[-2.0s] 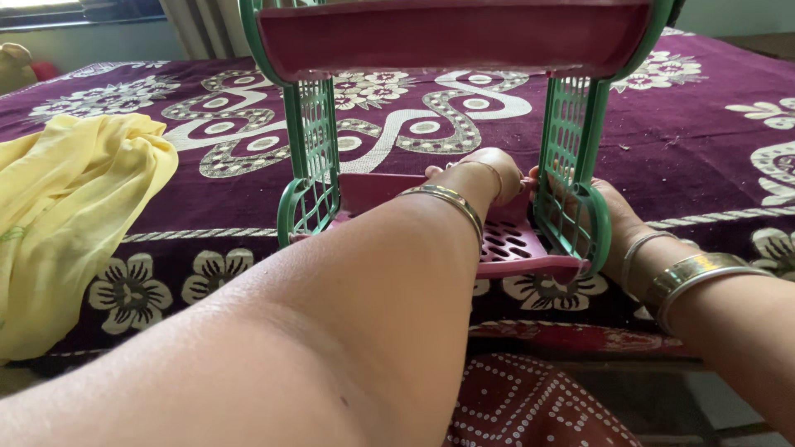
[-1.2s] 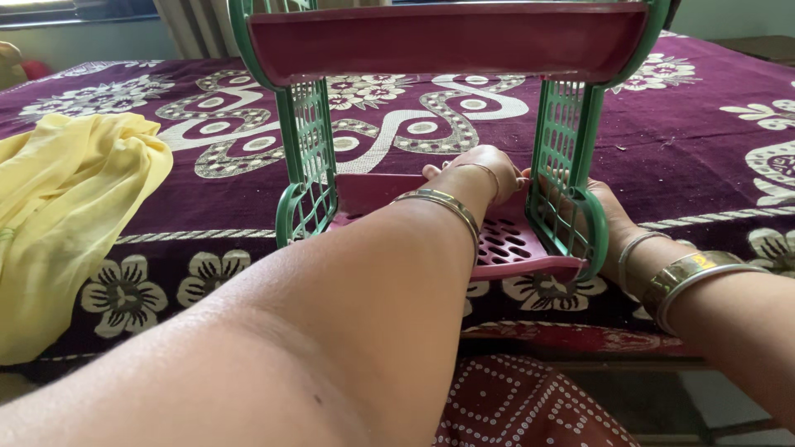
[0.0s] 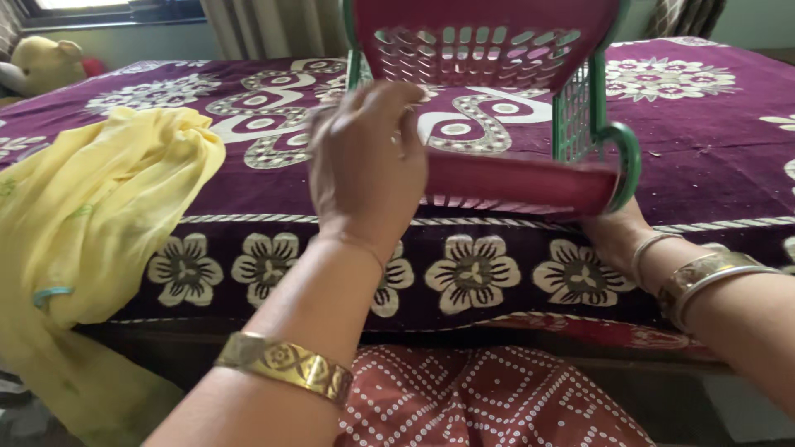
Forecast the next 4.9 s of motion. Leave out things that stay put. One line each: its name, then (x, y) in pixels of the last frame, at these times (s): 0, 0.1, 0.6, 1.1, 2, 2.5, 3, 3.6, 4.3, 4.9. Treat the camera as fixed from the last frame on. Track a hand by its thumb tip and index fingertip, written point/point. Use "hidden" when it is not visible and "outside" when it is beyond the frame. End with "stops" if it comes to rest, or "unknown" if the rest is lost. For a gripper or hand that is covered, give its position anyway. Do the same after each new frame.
green and pink plastic rack: (478, 50) (467, 63) (444, 45) (454, 41) (524, 81) (521, 60) (520, 69) (516, 64) (502, 61) (510, 64)
pink perforated plastic tray: (497, 186) (468, 165) (440, 127) (465, 198) (498, 260) (493, 257) (484, 264) (488, 262) stops
left hand: (409, 117)/(417, 100) (350, 130)/(298, 62) (301, 86)/(319, 98) (324, 113)/(347, 152) (360, 168)/(354, 163) (355, 157)/(395, 181) (344, 157)/(380, 193) (343, 159)/(376, 200) (345, 162)/(375, 193) (343, 163)/(382, 186)
right hand: (561, 193)/(553, 185) (554, 197)/(547, 191) (625, 96)/(617, 86) (589, 177)/(601, 170) (386, 215)/(384, 210) (376, 214)/(377, 206) (371, 220)/(377, 209) (389, 214)/(397, 218) (380, 220)/(393, 229) (385, 217)/(405, 220)

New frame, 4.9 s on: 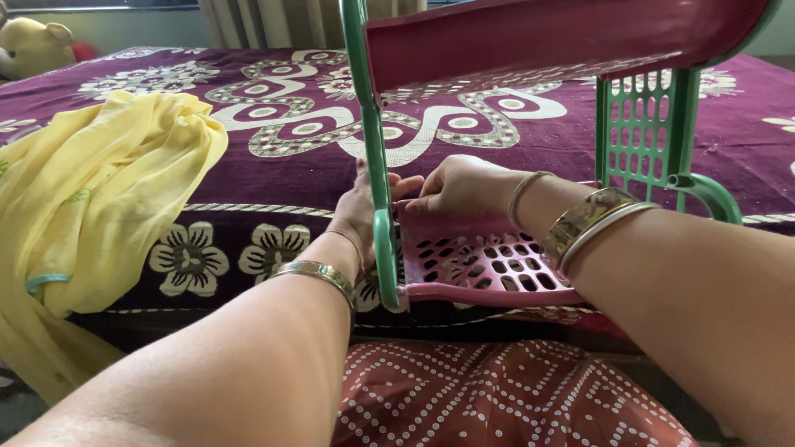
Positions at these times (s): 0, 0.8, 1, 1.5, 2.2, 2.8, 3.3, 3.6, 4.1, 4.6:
green and pink plastic rack: (540, 52) (538, 50) (544, 52) (589, 44) (546, 36) (536, 36) (532, 34) (540, 30) (504, 20) (535, 39)
pink perforated plastic tray: (512, 252) (513, 252) (514, 255) (516, 247) (506, 228) (505, 226) (503, 230) (505, 225) (493, 210) (524, 235)
left hand: (360, 154)/(400, 179) (366, 152)/(396, 186) (370, 152)/(410, 180) (398, 171)/(410, 165) (395, 176)/(402, 177) (392, 176)/(400, 172) (396, 180)/(402, 175) (392, 181)/(399, 179) (354, 166)/(369, 164) (584, 137)/(577, 130)
right hand: (406, 210)/(423, 215) (405, 216)/(420, 224) (397, 218)/(423, 233) (432, 189)/(421, 189) (419, 189)/(414, 193) (419, 186)/(411, 194) (406, 188)/(407, 193) (406, 196)/(414, 192) (638, 108)/(658, 71) (655, 169)/(652, 176)

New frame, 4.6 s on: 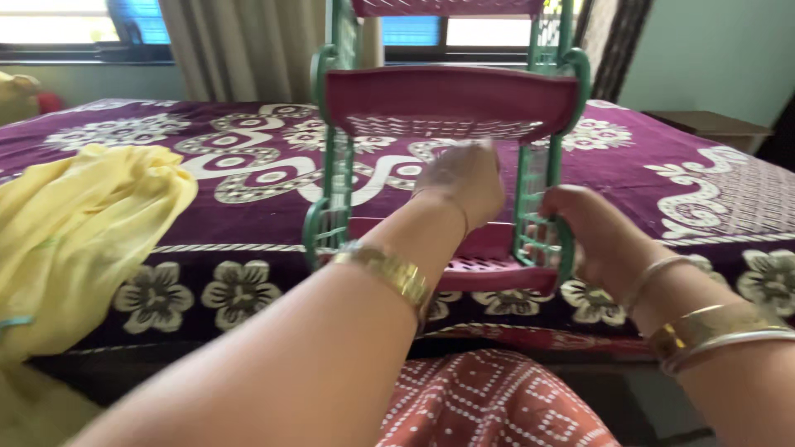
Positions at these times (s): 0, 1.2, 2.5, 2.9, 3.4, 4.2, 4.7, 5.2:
green and pink plastic rack: (447, 106) (452, 101) (455, 101) (447, 100) (440, 134) (443, 132) (428, 130) (430, 124)
pink perforated plastic tray: (450, 258) (443, 258) (438, 252) (433, 259) (435, 258) (428, 234) (421, 203) (438, 197)
left hand: (487, 179)/(484, 174) (487, 206)/(487, 221) (490, 204)/(492, 201) (491, 211)/(470, 207) (501, 207)/(484, 206) (421, 133)/(429, 130) (334, 130)/(352, 156) (444, 170)/(437, 142)
right hand: (541, 204)/(540, 209) (510, 209)/(496, 197) (517, 208)/(507, 204) (533, 192)/(507, 200) (529, 200)/(516, 201) (452, 278)/(452, 251) (440, 214)/(441, 187) (534, 115)/(543, 136)

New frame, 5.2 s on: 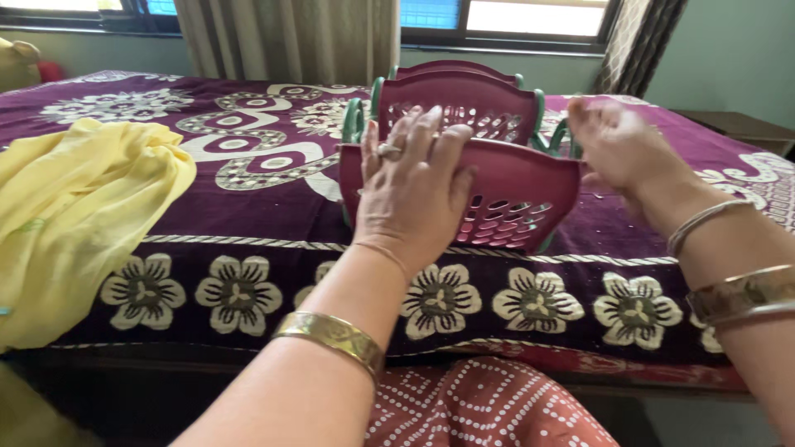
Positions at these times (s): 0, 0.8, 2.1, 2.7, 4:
green and pink plastic rack: (457, 112) (475, 125) (466, 85) (465, 87) (476, 92)
pink perforated plastic tray: (462, 196) (460, 218) (433, 232) (432, 235) (446, 252)
left hand: (470, 166)/(464, 133) (499, 153)/(456, 194) (491, 203)/(507, 200) (468, 212)/(475, 207) (497, 202)/(490, 198)
right hand: (576, 105)/(581, 130) (540, 133)/(558, 132) (560, 179)/(548, 172) (563, 182)/(542, 188) (578, 191)/(540, 193)

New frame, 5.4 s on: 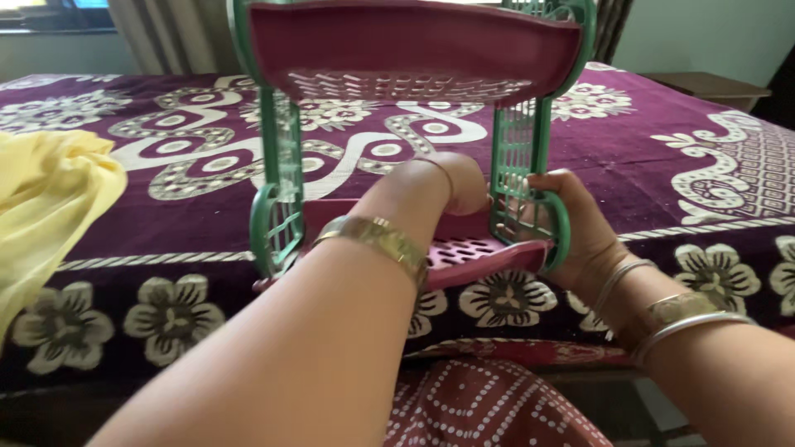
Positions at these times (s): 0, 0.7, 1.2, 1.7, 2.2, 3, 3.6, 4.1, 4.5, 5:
green and pink plastic rack: (412, 62) (399, 69) (399, 78) (395, 108) (413, 101) (413, 96) (420, 97) (420, 100) (427, 103) (426, 98)
pink perforated plastic tray: (410, 248) (409, 245) (397, 260) (410, 256) (414, 255) (419, 253) (420, 260) (421, 258) (426, 258) (434, 243)
left hand: (486, 197)/(463, 198) (269, 159)/(277, 160) (267, 196)/(266, 159) (272, 214)/(279, 167) (279, 216)/(279, 177) (284, 204)/(302, 195) (269, 192)/(317, 217) (281, 186)/(315, 214) (235, 189)/(306, 196) (239, 181)/(305, 194)
right hand: (535, 174)/(507, 187) (557, 131)/(573, 94) (363, 307)/(351, 273) (385, 298)/(383, 270) (383, 298)/(382, 266) (379, 299)/(384, 271) (339, 290)/(350, 270) (339, 286)/(359, 278) (329, 297)/(350, 268) (366, 289)/(346, 265)

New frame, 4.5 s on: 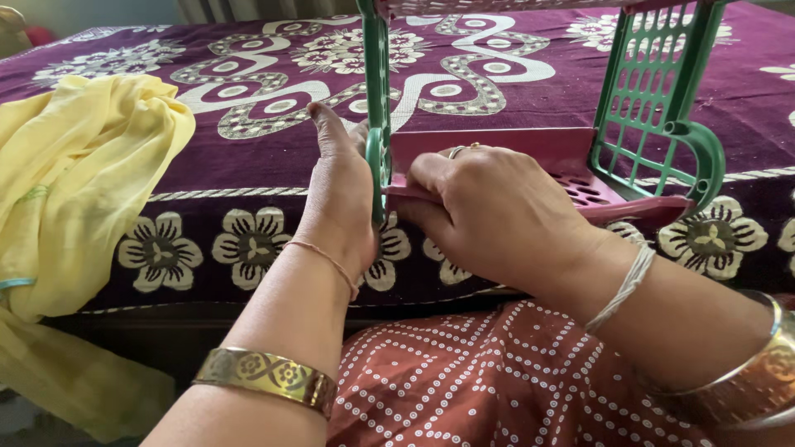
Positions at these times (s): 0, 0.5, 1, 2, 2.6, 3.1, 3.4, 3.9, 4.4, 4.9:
green and pink plastic rack: (522, 6) (517, 3) outside (498, 14) outside outside outside outside outside (500, 9)
pink perforated plastic tray: (515, 180) (521, 167) (521, 154) (515, 159) (508, 166) (521, 158) (498, 157) (502, 155) (493, 159) (493, 162)
left hand: (312, 106)/(374, 125) (313, 100)/(369, 125) (333, 75)/(379, 106) (349, 102)/(382, 126) (390, 114)/(378, 107) (483, 97)/(437, 19) (565, 176)/(576, 171) (562, 177)/(566, 166) (609, 173)/(618, 171) (587, 177)/(605, 171)
right hand: (410, 219)/(429, 192) (444, 215)/(421, 192) (455, 197)/(434, 187) (417, 192)/(431, 187) (469, 176)/(482, 159) (658, 164)/(655, 150) (644, 166)/(664, 142) (625, 177)/(665, 127) (622, 197)/(642, 150) (625, 202)/(639, 174)

